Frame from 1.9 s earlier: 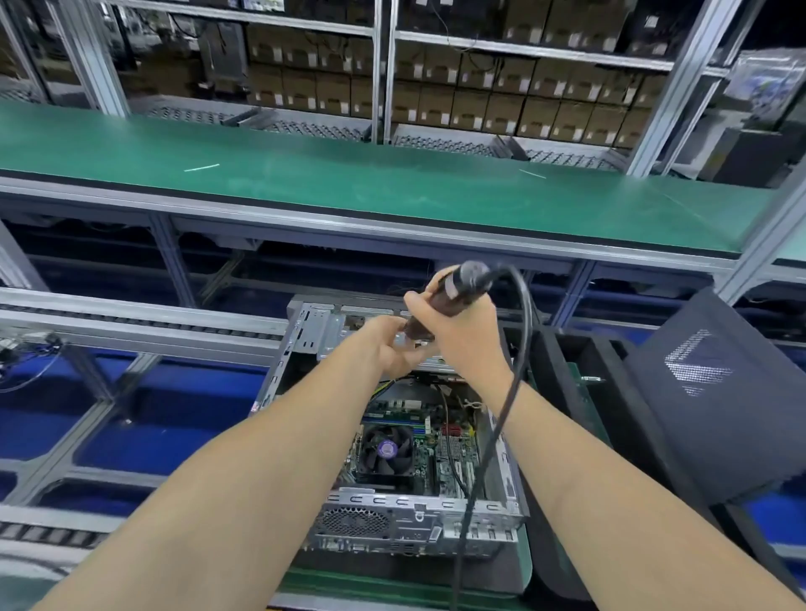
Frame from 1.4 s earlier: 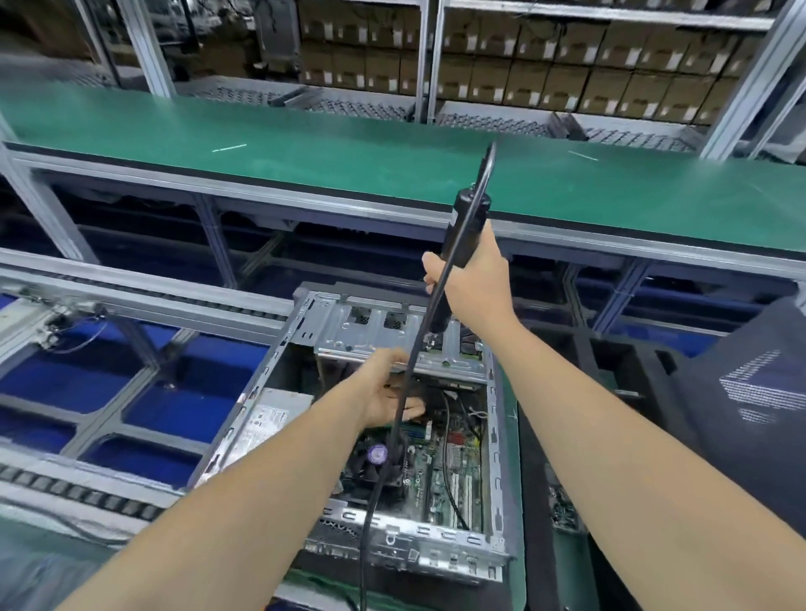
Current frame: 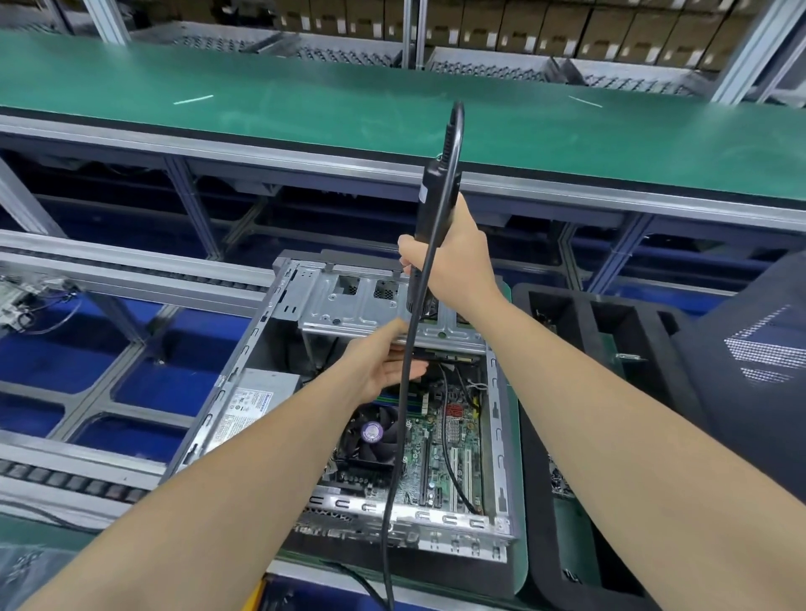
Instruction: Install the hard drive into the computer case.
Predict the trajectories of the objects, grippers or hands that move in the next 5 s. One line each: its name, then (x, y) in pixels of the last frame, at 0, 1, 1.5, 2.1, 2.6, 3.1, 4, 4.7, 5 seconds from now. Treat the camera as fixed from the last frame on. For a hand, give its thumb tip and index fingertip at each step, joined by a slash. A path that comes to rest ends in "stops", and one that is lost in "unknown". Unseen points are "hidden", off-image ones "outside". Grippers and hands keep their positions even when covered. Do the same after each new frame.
black corded electric screwdriver: (431, 227) (479, 274) (652, 355) (618, 385) (599, 396) (600, 397) (609, 374) (541, 302) (477, 304)
small screw: hidden hidden hidden hidden hidden hidden hidden (465, 206) (401, 202)
left hand: (417, 330)/(409, 339) (474, 243)/(501, 264) (644, 314)/(648, 330) (559, 420)/(565, 419) (549, 425)/(552, 427) (547, 448)/(549, 455) (578, 326)/(571, 327) (459, 191)/(475, 209) (394, 188)/(411, 201)
right hand: (403, 241)/(421, 215) (446, 288)/(437, 240) (628, 315)/(608, 318) (605, 379)/(614, 364) (588, 391)/(597, 382) (591, 394)/(599, 383) (597, 372)/(605, 357) (521, 302)/(528, 270) (454, 305)/(462, 272)

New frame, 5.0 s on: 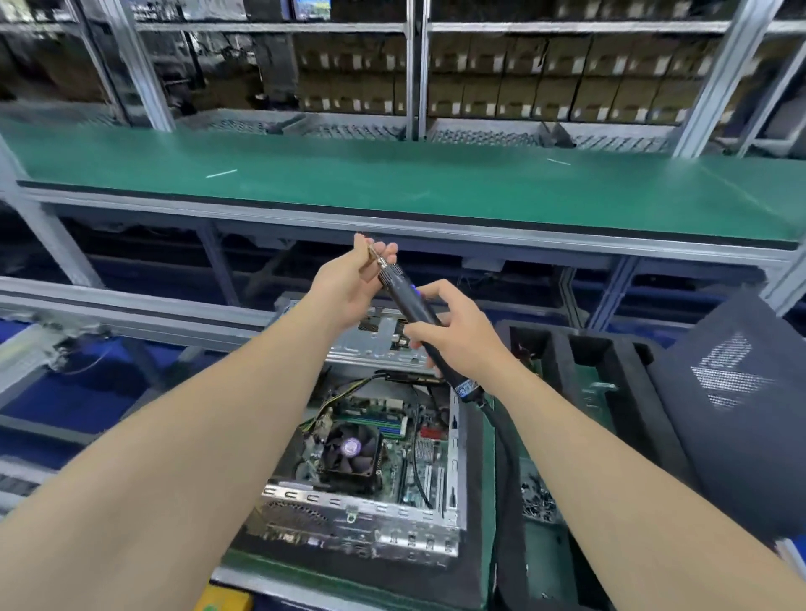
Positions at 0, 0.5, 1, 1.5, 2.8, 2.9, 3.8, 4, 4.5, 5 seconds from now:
black corded electric screwdriver: (427, 326) (409, 350) (418, 346) (455, 322) (461, 276) (461, 278) (458, 283) (458, 284) (459, 284) (431, 281)
small screw: (370, 248) (365, 280) (374, 272) hidden hidden hidden hidden hidden hidden hidden
left hand: (364, 238)/(379, 247) (361, 273)/(365, 279) (383, 256)/(396, 268) (403, 287)/(415, 283) (430, 367)/(437, 407) (432, 368)/(440, 403) (430, 368)/(440, 401) (429, 368)/(440, 401) (431, 368)/(442, 401) (418, 288)/(443, 317)
right hand: (408, 328)/(414, 301) (389, 351)/(395, 321) (395, 333)/(404, 323) (416, 328)/(415, 293) (431, 287)/(459, 263) (431, 288)/(459, 266) (428, 292)/(457, 268) (429, 293)/(457, 267) (429, 299)/(452, 262) (417, 307)/(407, 264)

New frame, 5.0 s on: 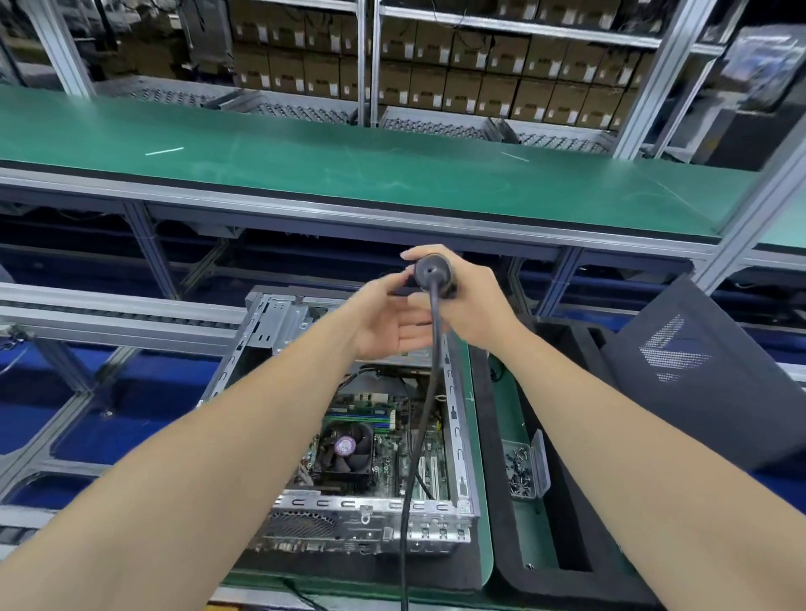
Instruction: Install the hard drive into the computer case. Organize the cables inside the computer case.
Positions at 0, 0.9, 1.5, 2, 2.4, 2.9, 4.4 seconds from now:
black corded electric screwdriver: (432, 273) (39, 593) outside outside outside outside hidden
left hand: (414, 280)/(437, 309) (69, 499)/(117, 501) outside outside outside outside (402, 348)/(411, 357)
right hand: (418, 300)/(408, 257) (64, 514)/(63, 514) outside outside outside outside (398, 377)/(405, 386)

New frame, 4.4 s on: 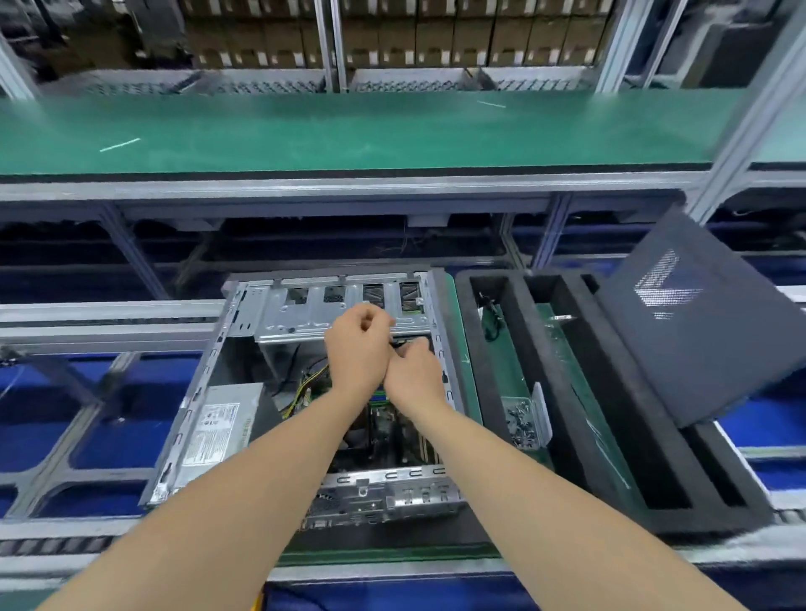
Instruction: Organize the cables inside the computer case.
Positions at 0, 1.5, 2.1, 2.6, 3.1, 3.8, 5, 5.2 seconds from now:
black SATA data cable: (489, 317) (499, 292) (486, 210) (354, 240) (331, 317) (374, 336) (316, 374) (326, 372)
left hand: (384, 317)/(395, 326) (498, 309)/(503, 309) (473, 220)/(465, 212) (331, 245)/(321, 222) (255, 310)/(270, 284) (353, 317)/(360, 323) (306, 349)/(325, 352) (313, 347)/(325, 351)
right hand: (386, 347)/(395, 356) (501, 316)/(495, 314) (482, 240)/(483, 227) (388, 231)/(377, 235) (416, 294)/(400, 278) (396, 341)/(387, 327) (352, 373)/(348, 364) (349, 369)/(371, 347)

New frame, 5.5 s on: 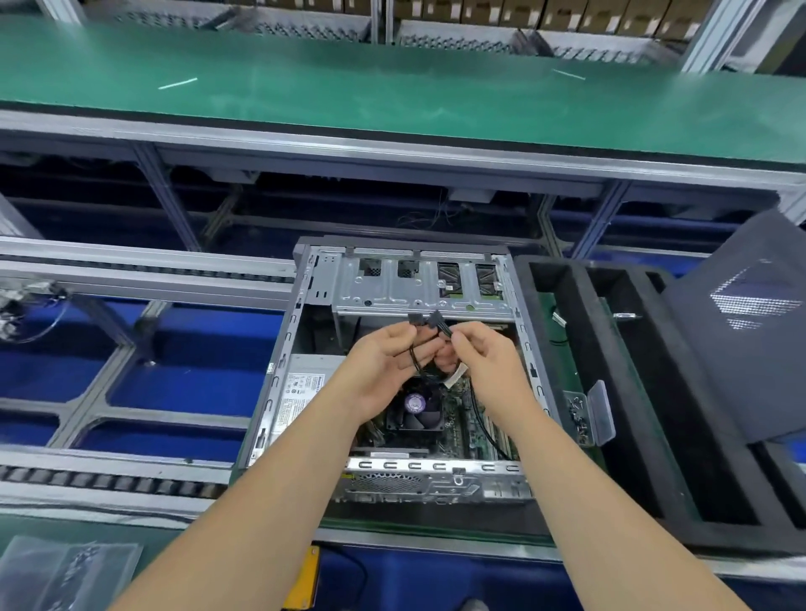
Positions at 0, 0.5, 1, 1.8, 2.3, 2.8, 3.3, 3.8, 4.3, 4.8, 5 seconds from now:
black SATA data cable: (428, 346) (436, 350) (409, 350) (410, 357) (467, 359) (452, 354) (462, 363) (486, 366) stops
left hand: (420, 334)/(426, 332) (432, 337)/(420, 322) (372, 293)/(375, 278) (407, 295)/(407, 281) (453, 348)/(459, 348) (421, 388)/(439, 393) (444, 359)/(457, 361) (492, 340)/(497, 344) (495, 337)/(498, 338) (488, 333)/(493, 337) (487, 332)/(495, 344)
right hand: (457, 338)/(443, 340) (449, 328)/(445, 343) (457, 344)/(458, 352) (452, 351)/(449, 349) (487, 316)/(479, 298) (491, 330)/(469, 341) (491, 343)/(466, 349) (497, 341)/(482, 339) (495, 335)/(476, 341) stops

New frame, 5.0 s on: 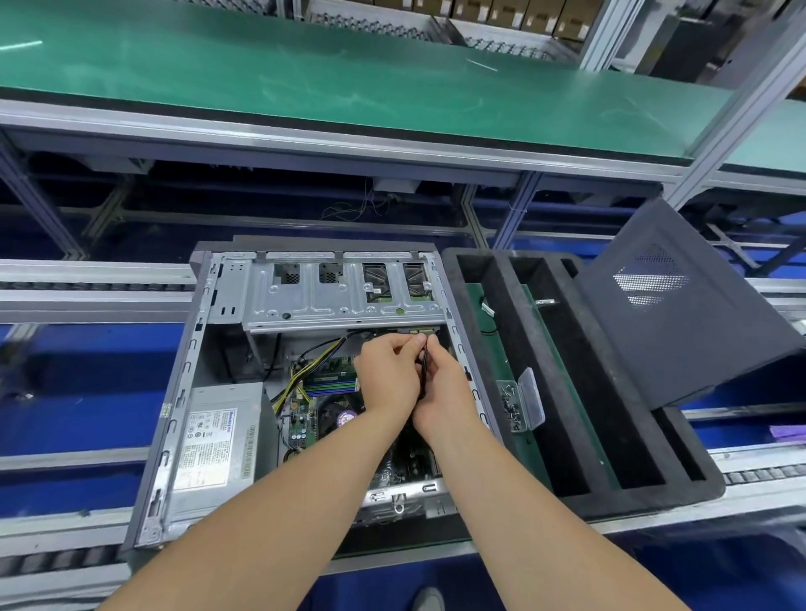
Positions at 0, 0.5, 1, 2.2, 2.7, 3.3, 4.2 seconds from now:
black SATA data cable: (423, 368) (420, 367) (394, 370) (389, 370) (393, 364) (383, 360) (387, 370)
left hand: (419, 335)/(428, 349) (417, 332)/(414, 371) (364, 390)/(382, 385) (324, 365)/(349, 358) (349, 356)/(359, 358) (314, 370)/(344, 360) (331, 365)/(339, 361)
right hand: (425, 338)/(407, 343) (426, 335)/(408, 341) (426, 389)/(409, 381) (395, 393)/(387, 401) (410, 385)/(399, 377) (375, 357)/(378, 352) (376, 350)/(376, 348)

